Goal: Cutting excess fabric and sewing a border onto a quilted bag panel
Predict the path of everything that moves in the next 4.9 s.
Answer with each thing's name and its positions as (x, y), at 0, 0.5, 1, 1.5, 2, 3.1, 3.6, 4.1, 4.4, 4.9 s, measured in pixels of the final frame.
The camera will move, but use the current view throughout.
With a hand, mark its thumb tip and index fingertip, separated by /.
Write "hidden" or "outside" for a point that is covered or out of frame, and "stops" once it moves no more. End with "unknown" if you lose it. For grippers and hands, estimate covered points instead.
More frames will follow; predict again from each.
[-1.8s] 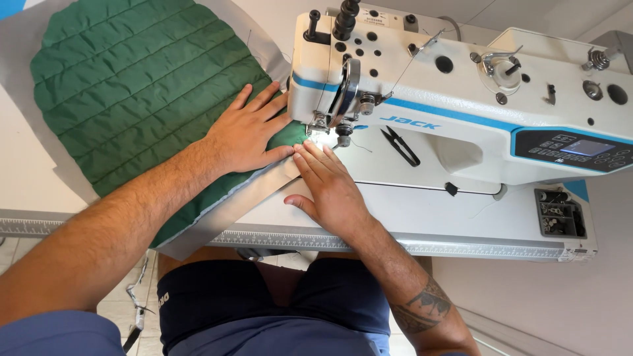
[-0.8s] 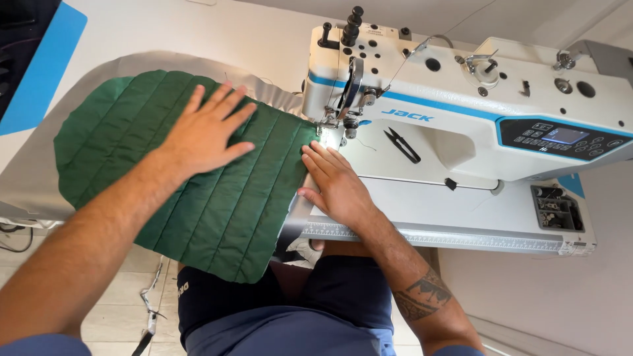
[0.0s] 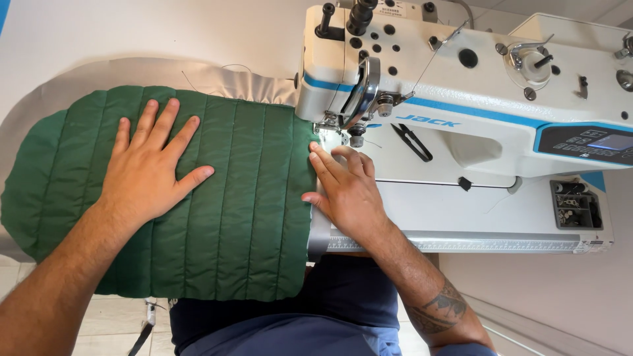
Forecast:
green quilted panel with silver backing: (168, 188) (174, 173) (181, 149) (176, 125) (177, 98) (176, 75) (178, 58) (182, 53) (178, 51) (148, 57)
left hand: (209, 168)/(195, 117) (214, 149)/(195, 100) (216, 124)/(199, 77) (218, 99)/(200, 55) (222, 72)/(204, 28) (295, 142)/(291, 81) (294, 125)/(293, 65) (300, 148)/(312, 101) (300, 139)/(308, 94) (304, 137)/(305, 84)
right hand: (301, 198)/(314, 155) (302, 195)/(313, 158) (303, 199)/(310, 165) (304, 194)/(309, 162) (303, 187)/(310, 156) (301, 193)/(311, 159) (299, 191)/(309, 152) (296, 195)/(308, 154) (295, 202)/(306, 162) (304, 203)/(312, 176)

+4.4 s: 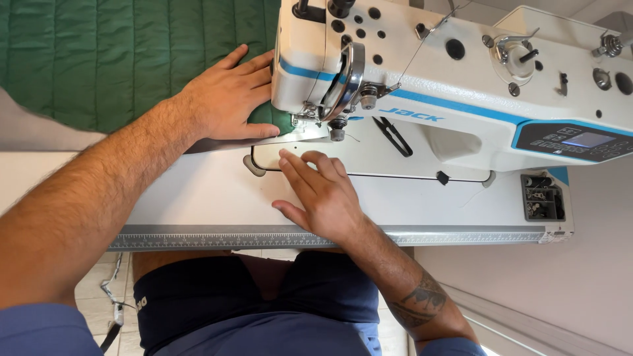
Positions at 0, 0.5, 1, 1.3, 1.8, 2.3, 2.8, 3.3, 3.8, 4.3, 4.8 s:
green quilted panel with silver backing: (133, 30) (97, 35) (87, 154) (104, 164) (127, 176) (154, 178) (164, 179) (165, 170) (168, 164) (167, 146) (168, 123)
left hand: (277, 133)/(285, 85) (281, 131)/(282, 74) (261, 165)/(281, 116) (261, 168)/(279, 118) (274, 173)/(274, 117) (285, 167)/(273, 111) (233, 152)/(223, 94) (234, 136)/(221, 81) (236, 115)/(220, 58) (237, 89)/(225, 33) (241, 66)/(229, 11)
right hand: (271, 201)/(283, 158) (281, 203)/(289, 174) (268, 208)/(281, 151) (272, 199)/(286, 146) (278, 193)/(289, 145) (277, 198)/(292, 146) (276, 203)/(286, 156) (279, 192)/(287, 154) (278, 207)/(284, 162) (279, 204)/(284, 156) (277, 192)/(288, 146)

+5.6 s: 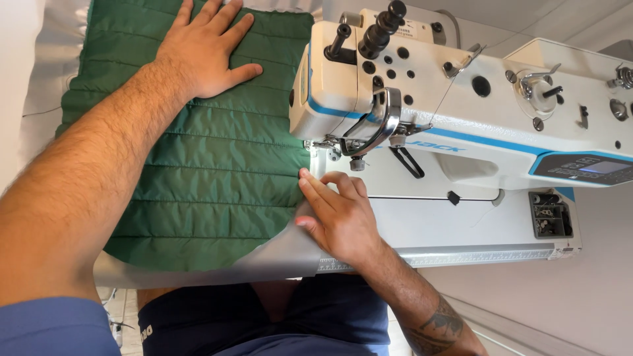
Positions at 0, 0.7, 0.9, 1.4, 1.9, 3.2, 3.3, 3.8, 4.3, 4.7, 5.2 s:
green quilted panel with silver backing: (186, 127) (189, 100) (192, 96) (192, 102) (182, 102) (149, 108) (147, 109) (142, 130) (151, 126) (146, 112) (144, 112)
left hand: (260, 65)/(248, 12) (262, 45)/outside (263, 51)/outside (283, 195)/(292, 118) (290, 179)/(288, 107) (303, 188)/(285, 116) (299, 195)/(288, 122) (295, 206)/(288, 139) (290, 219)/(291, 142) (290, 207)/(291, 132) (292, 199)/(290, 123)

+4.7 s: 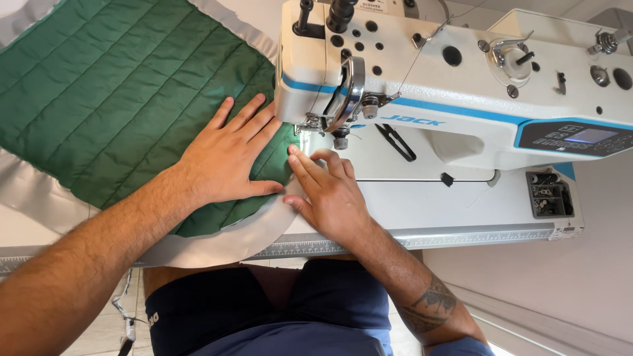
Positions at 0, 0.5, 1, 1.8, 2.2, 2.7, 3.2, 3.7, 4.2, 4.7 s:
green quilted panel with silver backing: (139, 101) (137, 102) (132, 105) (131, 123) (126, 124) (122, 129) (120, 146) (114, 156) (116, 165) (121, 171)
left hand: (281, 192)/(280, 119) (283, 183)/(278, 110) (283, 185)/(275, 113) (287, 191)/(272, 120) (282, 183)/(279, 120) (286, 184)/(278, 114) (293, 176)/(275, 102) (292, 175)/(276, 103) (293, 162)/(273, 94) (292, 182)/(279, 107)

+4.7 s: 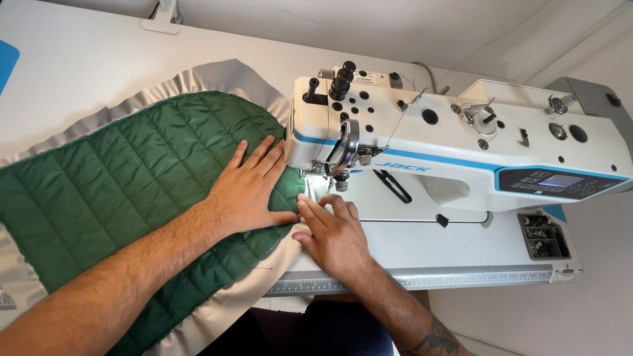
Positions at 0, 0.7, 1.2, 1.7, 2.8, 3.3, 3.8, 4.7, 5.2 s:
green quilted panel with silver backing: (148, 208) (151, 213) (152, 216) (161, 225) (182, 216) (189, 207) (192, 197) (196, 176) (199, 162)
left hand: (296, 221)/(287, 154) (294, 218)/(287, 153) (294, 208)/(282, 147) (296, 205)/(281, 148) (298, 215)/(283, 153) (298, 212)/(284, 150) (298, 214)/(284, 150) (301, 209)/(284, 144) (300, 200)/(286, 136)
right hand: (291, 235)/(298, 203) (289, 241)/(296, 202) (289, 238)/(298, 199) (291, 239)/(299, 200) (294, 231)/(300, 200) (291, 235)/(299, 199) (293, 229)/(298, 203) (314, 222)/(319, 195) (312, 218)/(328, 188)

